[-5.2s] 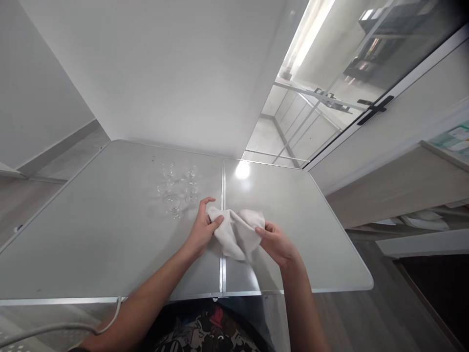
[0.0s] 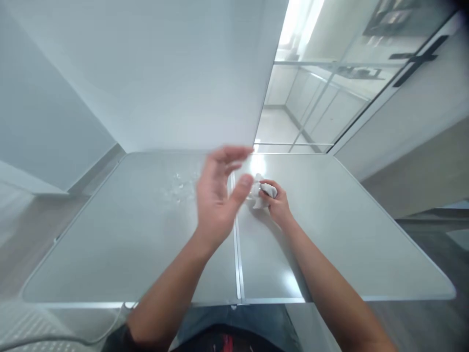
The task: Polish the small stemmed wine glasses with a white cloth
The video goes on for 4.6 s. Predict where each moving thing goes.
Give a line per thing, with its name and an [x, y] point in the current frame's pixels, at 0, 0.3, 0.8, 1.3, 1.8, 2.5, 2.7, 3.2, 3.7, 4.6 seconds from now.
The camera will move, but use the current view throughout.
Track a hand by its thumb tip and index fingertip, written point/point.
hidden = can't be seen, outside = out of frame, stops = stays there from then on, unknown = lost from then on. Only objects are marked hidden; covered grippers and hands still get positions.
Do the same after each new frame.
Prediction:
white cloth: [262, 193] [262, 193] [256, 215] [249, 210] [250, 212] [252, 202] [252, 198] [254, 197] [259, 193] [254, 221]
small stemmed wine glass: [253, 193] [252, 195] [244, 213] [236, 205] [237, 207] [246, 205] [245, 202] [245, 202] [244, 202] [245, 214]
right hand: [260, 192]/[261, 183] [263, 189]/[261, 181] [260, 214]/[247, 190] [252, 200]/[246, 184] [251, 200]/[243, 186] [257, 203]/[247, 189] [258, 199]/[250, 185] [258, 199]/[250, 186] [266, 191]/[261, 180] [255, 195]/[254, 206]

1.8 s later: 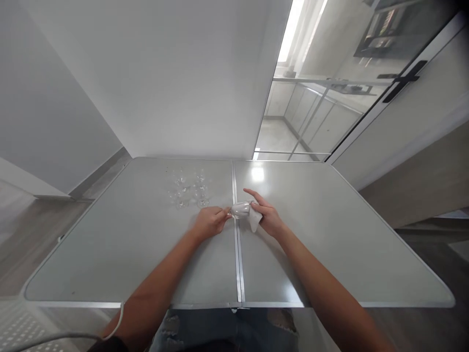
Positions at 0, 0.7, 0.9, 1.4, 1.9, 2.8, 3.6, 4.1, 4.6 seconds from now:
white cloth: [251, 215] [253, 205] [254, 202] [255, 200] [260, 197] [254, 224] [234, 198] [248, 208] [241, 198]
small stemmed wine glass: [239, 210] [247, 208] [246, 205] [246, 205] [246, 205] [247, 217] [232, 211] [242, 211] [240, 201]
left hand: [231, 216]/[232, 214] [237, 214]/[238, 218] [237, 213]/[239, 215] [235, 213]/[236, 217] [234, 211]/[235, 216] [239, 224]/[242, 218] [232, 216]/[229, 224] [237, 219]/[237, 219] [238, 210]/[236, 218]
right hand: [252, 203]/[245, 191] [258, 206]/[248, 193] [259, 202]/[251, 189] [259, 202]/[251, 190] [266, 195]/[261, 185] [256, 199]/[255, 210] [236, 219]/[228, 212] [253, 197]/[243, 202] [251, 201]/[241, 192]

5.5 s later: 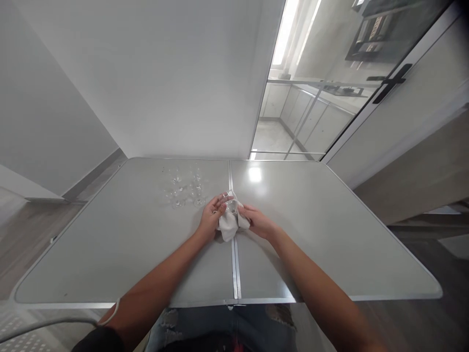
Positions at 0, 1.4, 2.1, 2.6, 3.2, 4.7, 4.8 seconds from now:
white cloth: [231, 222] [234, 229] [239, 230] [243, 229] [248, 199] [238, 212] [242, 212]
small stemmed wine glass: [226, 203] [228, 206] [229, 206] [229, 207] [221, 201] [216, 206] [215, 205]
left hand: [224, 203]/[226, 194] [224, 207]/[230, 198] [224, 208]/[232, 198] [225, 209]/[232, 198] [223, 206]/[219, 193] [230, 206]/[221, 203] [229, 205]/[220, 203]
right hand: [239, 205]/[232, 209] [230, 217]/[230, 221] [235, 217]/[234, 221] [237, 216]/[235, 220] [256, 191]/[251, 190] [242, 201]/[239, 202] [243, 200]/[240, 201]

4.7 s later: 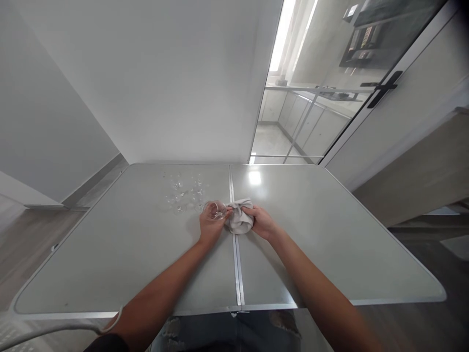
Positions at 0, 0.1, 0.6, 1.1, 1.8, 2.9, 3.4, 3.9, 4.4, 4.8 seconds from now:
white cloth: [240, 217] [244, 216] [244, 220] [247, 225] [258, 200] [221, 220] [259, 220] [244, 210] [233, 216] [245, 197]
small stemmed wine glass: [218, 211] [217, 210] [217, 210] [225, 213] [253, 191] [258, 180] stops
small stemmed wine glass: [196, 199] [196, 199] [196, 199] [196, 199] [196, 199] [197, 201] [231, 216] [230, 213] [214, 205] [227, 208]
left hand: [232, 211]/[223, 208] [231, 210]/[222, 208] [230, 210]/[222, 207] [236, 215]/[229, 209] [238, 219]/[232, 228] [228, 217]/[226, 210] [221, 203]/[236, 212] [239, 218]/[229, 209] [224, 204]/[218, 203] [228, 215]/[223, 203]
right hand: [244, 206]/[241, 207] [245, 204]/[242, 205] [246, 208]/[244, 207] [236, 219]/[237, 216] [250, 193]/[252, 195] [197, 203]/[198, 198] [243, 205]/[248, 208] [253, 189]/[243, 196] [240, 216]/[236, 207] [249, 203]/[253, 204]

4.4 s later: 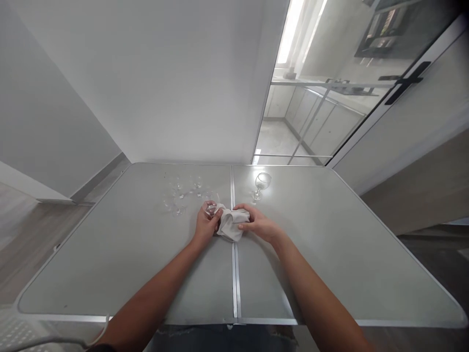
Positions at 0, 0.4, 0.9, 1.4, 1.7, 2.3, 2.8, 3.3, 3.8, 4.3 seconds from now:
white cloth: [232, 223] [245, 202] [237, 216] [239, 217] [241, 222] [243, 220] [238, 217] [242, 215] [242, 217] [256, 199]
small stemmed wine glass: [213, 210] [226, 213] [232, 220] [235, 219] [236, 226] [237, 224] [234, 219] [235, 221] [236, 220] [236, 214]
left hand: [223, 210]/[217, 207] [227, 220]/[223, 208] [234, 229]/[233, 219] [234, 230]/[230, 218] [234, 226]/[232, 236] [235, 226]/[232, 231] [238, 230]/[234, 214] [230, 220]/[226, 234] [238, 230]/[233, 215] [231, 221]/[230, 215]
right hand: [239, 224]/[235, 213] [249, 209]/[253, 210] [245, 210]/[237, 198] [245, 204]/[238, 197] [248, 212]/[236, 205] [249, 206]/[241, 197] [246, 205]/[238, 197] [253, 207]/[245, 199] [249, 206]/[242, 199] [263, 202]/[259, 200]

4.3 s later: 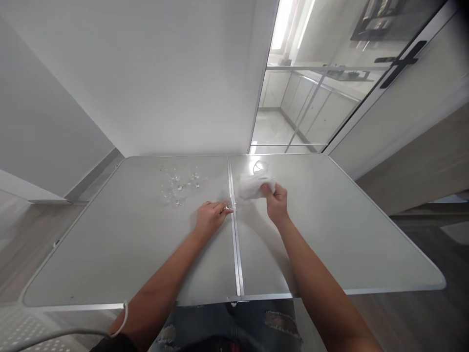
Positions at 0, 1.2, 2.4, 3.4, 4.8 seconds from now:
white cloth: [255, 186] [242, 197] [243, 196] [226, 217] [231, 210]
small stemmed wine glass: [235, 202] [235, 208] [236, 201] [218, 199] [217, 201]
left hand: [231, 209]/[229, 204] [235, 215]/[231, 213] [232, 210]/[230, 213] [221, 202]/[218, 190] [217, 202]/[215, 189]
right hand: [262, 188]/[258, 187] [250, 190]/[242, 194] [252, 186]/[242, 191] [221, 211]/[221, 209] [230, 200]/[227, 203]

